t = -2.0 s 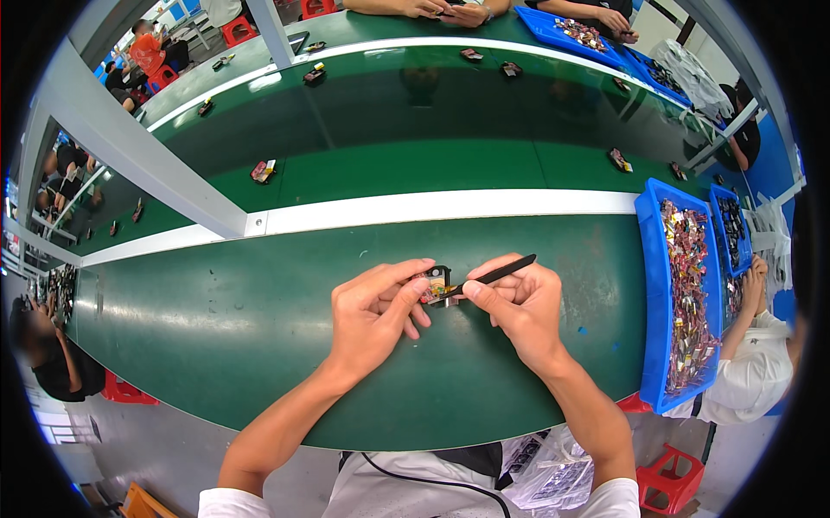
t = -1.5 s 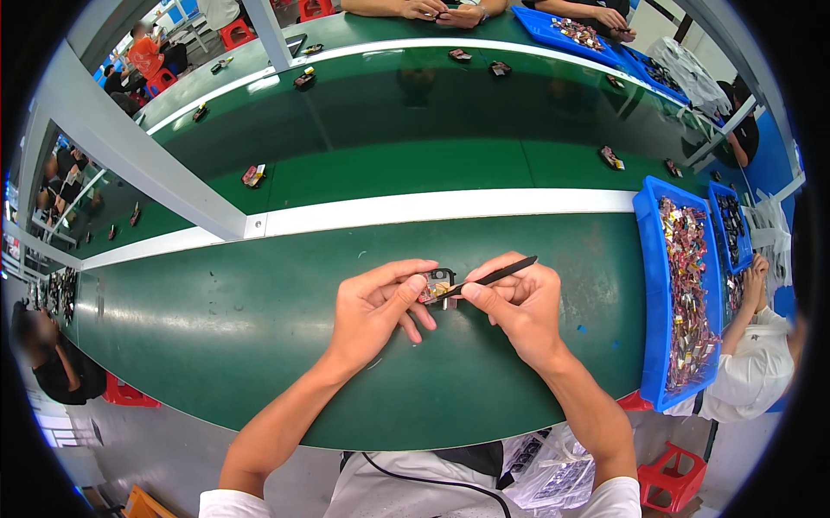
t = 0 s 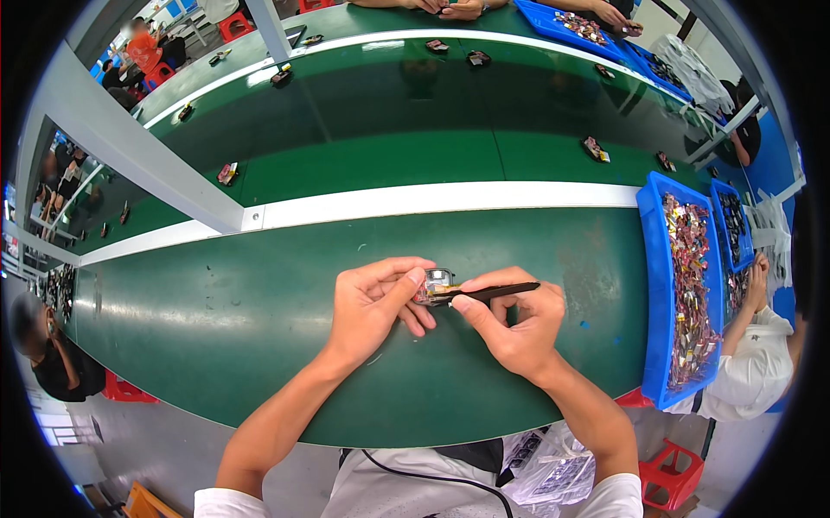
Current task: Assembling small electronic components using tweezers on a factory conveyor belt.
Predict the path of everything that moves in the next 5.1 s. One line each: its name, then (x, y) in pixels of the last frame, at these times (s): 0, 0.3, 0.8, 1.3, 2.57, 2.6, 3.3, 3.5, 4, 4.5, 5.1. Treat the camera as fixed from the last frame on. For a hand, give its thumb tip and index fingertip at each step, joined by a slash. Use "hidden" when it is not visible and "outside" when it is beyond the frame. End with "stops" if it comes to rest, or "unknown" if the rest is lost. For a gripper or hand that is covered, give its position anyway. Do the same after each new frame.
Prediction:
black tweezers: (488, 293) (482, 301) (479, 309) (476, 328) (456, 309) (456, 308) (468, 301) (477, 287) (477, 286) (480, 283) (485, 283)
small black module with battery: (436, 286) (436, 286) (438, 287) (435, 290) (294, 160) stops
small black module with battery: (595, 150) (595, 150) (595, 150) (595, 150) (546, 148) (544, 149) (443, 202) (407, 260) (419, 288) (425, 292) (430, 290)
right hand: (462, 296)/(470, 288) (457, 305)/(465, 295) (458, 308)/(461, 303) (456, 316)/(452, 320) (446, 303)/(451, 297) (445, 303)/(451, 297) (449, 306)/(457, 298) (457, 295)/(461, 289) (457, 293)/(461, 282) stops

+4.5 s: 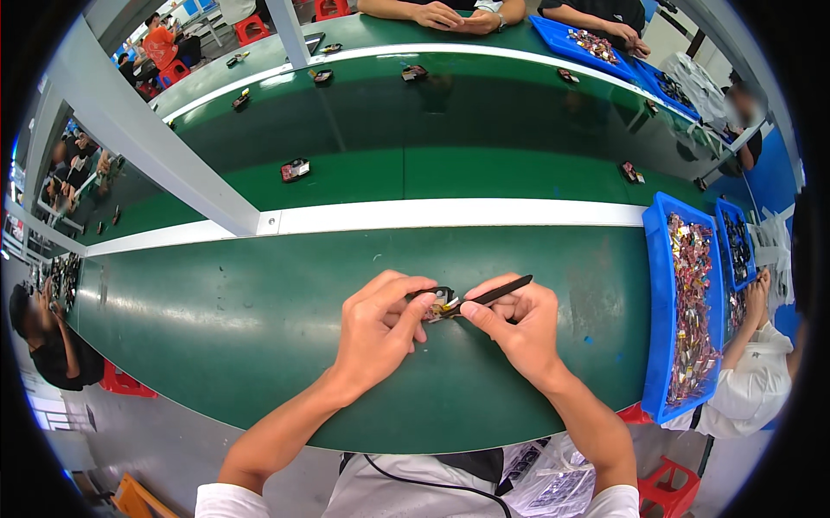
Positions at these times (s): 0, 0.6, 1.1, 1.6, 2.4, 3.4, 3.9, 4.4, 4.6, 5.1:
black tweezers: (489, 297) (494, 297) (488, 316) (487, 323) (491, 317) (479, 339) (473, 342) (483, 314) (471, 310) (472, 314)
small black module with battery: (438, 303) (443, 302) (443, 301) (441, 298) (439, 298) (440, 306) (433, 305) (384, 174) (359, 156) (329, 164)
small black module with battery: (632, 172) (632, 172) (632, 172) (632, 172) (632, 172) (632, 172) (632, 172) (632, 172) (632, 172) (561, 168)
left hand: (429, 298)/(434, 288) (428, 292)/(441, 283) (425, 289)/(442, 277) (425, 292)/(440, 277) (424, 294)/(435, 275) (428, 297)/(438, 285) (432, 302)/(437, 291) (382, 168)/(381, 166) (362, 126)/(341, 142) (548, 151)/(535, 143)
right hand: (469, 306)/(472, 296) (472, 306)/(474, 296) (463, 317)/(471, 310) (461, 320)/(465, 315) (463, 319)/(471, 309) (459, 333)/(458, 331) (454, 336)/(454, 338) (466, 311)/(471, 307) (455, 304)/(460, 300) (459, 307)/(463, 304)

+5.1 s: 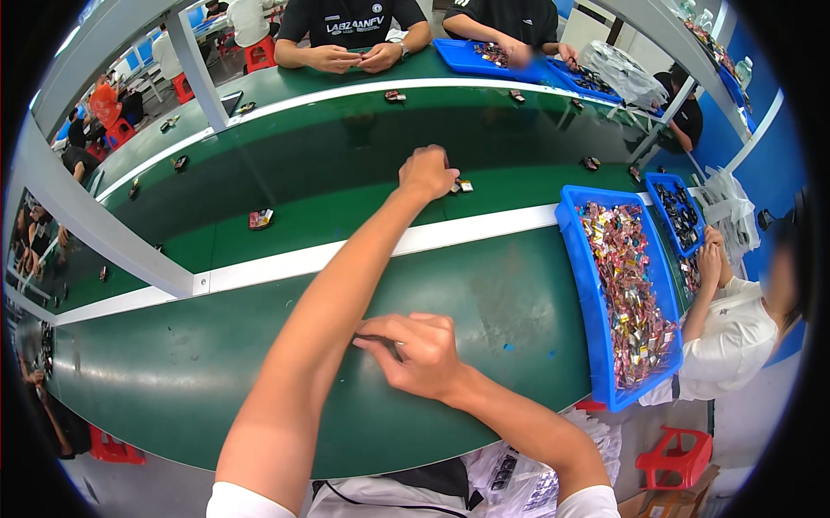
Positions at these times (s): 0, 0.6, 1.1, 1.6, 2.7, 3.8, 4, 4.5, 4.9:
black tweezers: (379, 341) (392, 323) (398, 318) (395, 325) (398, 317) (396, 325) (392, 327) (399, 317) (400, 317)
small black module with battery: (458, 186) (329, 271) (327, 337) (328, 335) (327, 329) (318, 327) (323, 328) (335, 333) (334, 331)
left hand: (454, 171)/(442, 166) (337, 251)/(339, 254) (337, 328)/(341, 324) (340, 334)/(342, 323) (336, 334)/(337, 321) (329, 329)/(329, 315) (333, 333)/(334, 317) (339, 338)/(342, 326) (341, 337)/(343, 324)
right hand: (367, 336)/(367, 333) (374, 334)/(378, 324) (379, 327)/(383, 317) (377, 335)/(379, 324) (381, 327)/(385, 317) (379, 333)/(381, 323) (376, 335)/(378, 324) (382, 330)/(383, 322) (382, 328)/(384, 320)

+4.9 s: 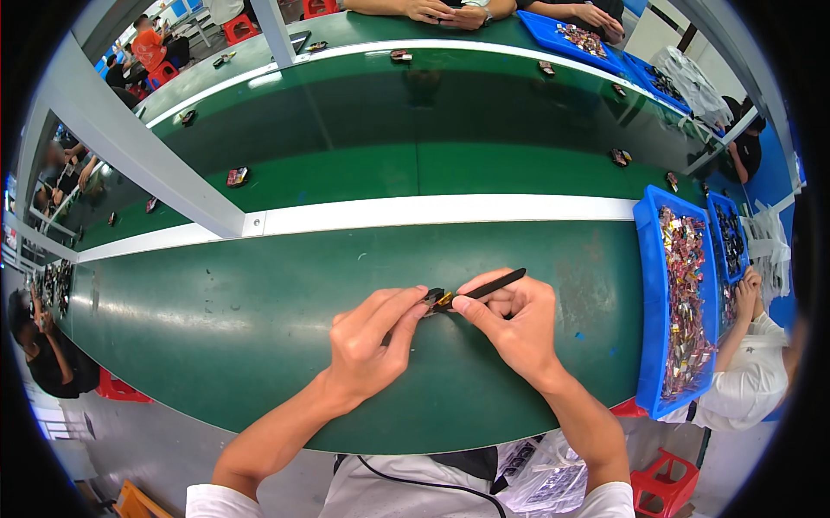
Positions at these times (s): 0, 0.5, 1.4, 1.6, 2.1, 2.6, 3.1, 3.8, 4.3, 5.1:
black tweezers: (482, 290) (486, 287) (482, 289) (482, 290) (485, 297) (485, 316) (484, 314) (482, 312) (476, 317) (467, 338)
right hand: (461, 299)/(465, 291) (466, 297)/(467, 290) (463, 299)/(463, 292) (464, 301)/(463, 291) (462, 306)/(465, 297) (459, 316)/(464, 311) (459, 315)/(466, 310) (457, 315)/(463, 308) (454, 320)/(458, 312) (452, 332)/(446, 333)

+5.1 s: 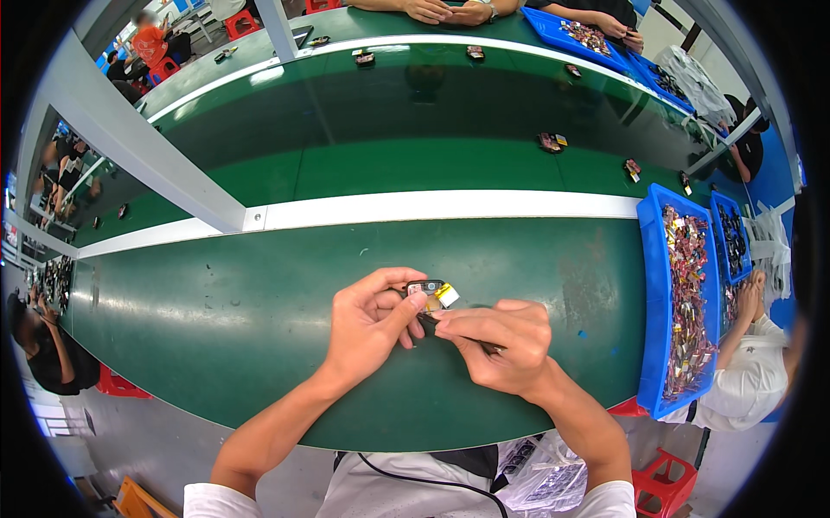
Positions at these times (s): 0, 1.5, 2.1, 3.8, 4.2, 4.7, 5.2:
black tweezers: (468, 334) (472, 308) (456, 320) (475, 301) (480, 297) (486, 291) (490, 295)
small black module with battery: (428, 297) (372, 158) (215, 175) stops
small black module with battery: (551, 142) (551, 142) (551, 142) (421, 294) (433, 295) stops
left hand: (421, 298)/(425, 278) (350, 156)/(344, 152) (485, 119)/(477, 125) (416, 284)/(414, 281) (421, 288)/(421, 283) (424, 293)/(422, 282) (420, 281)/(430, 285)
right hand: (453, 328)/(448, 329) (454, 307)/(461, 303) (444, 312)/(450, 309) (459, 307)/(465, 292) (460, 307)/(464, 292) (465, 300)/(467, 292) (466, 304)/(469, 295)

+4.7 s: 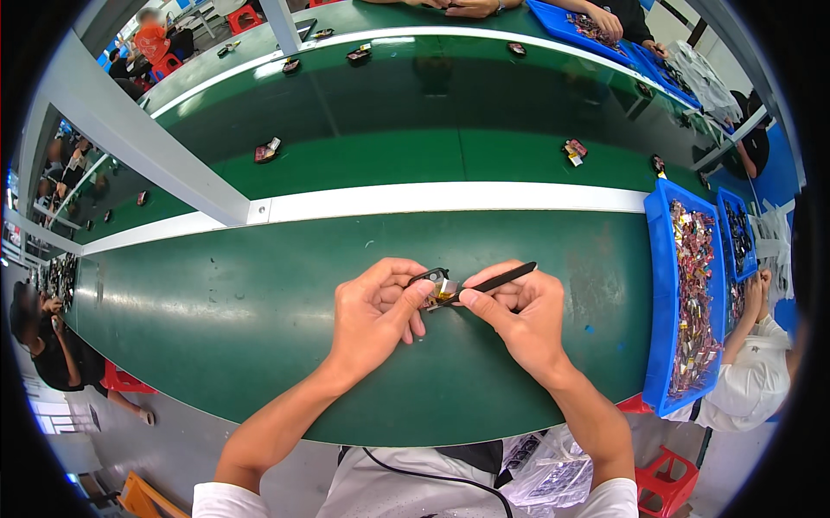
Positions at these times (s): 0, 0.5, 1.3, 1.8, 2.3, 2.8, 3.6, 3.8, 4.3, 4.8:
black tweezers: (489, 284) (493, 288) (487, 304) (488, 295) (479, 312) (482, 315) (478, 317) (478, 319) (466, 320) (474, 297)
small black module with battery: (436, 287) (436, 292) (435, 291) (431, 291) (431, 293) (432, 296) (431, 289) (431, 293) (433, 293) (349, 129)
right hand: (467, 293)/(469, 285) (468, 297)/(472, 288) (460, 307)/(466, 302) (462, 304)/(469, 297) (456, 312)/(460, 307) (457, 316)/(461, 316) (456, 316)/(455, 316) (457, 315)/(457, 315) (454, 316)/(450, 318) (458, 294)/(462, 290)

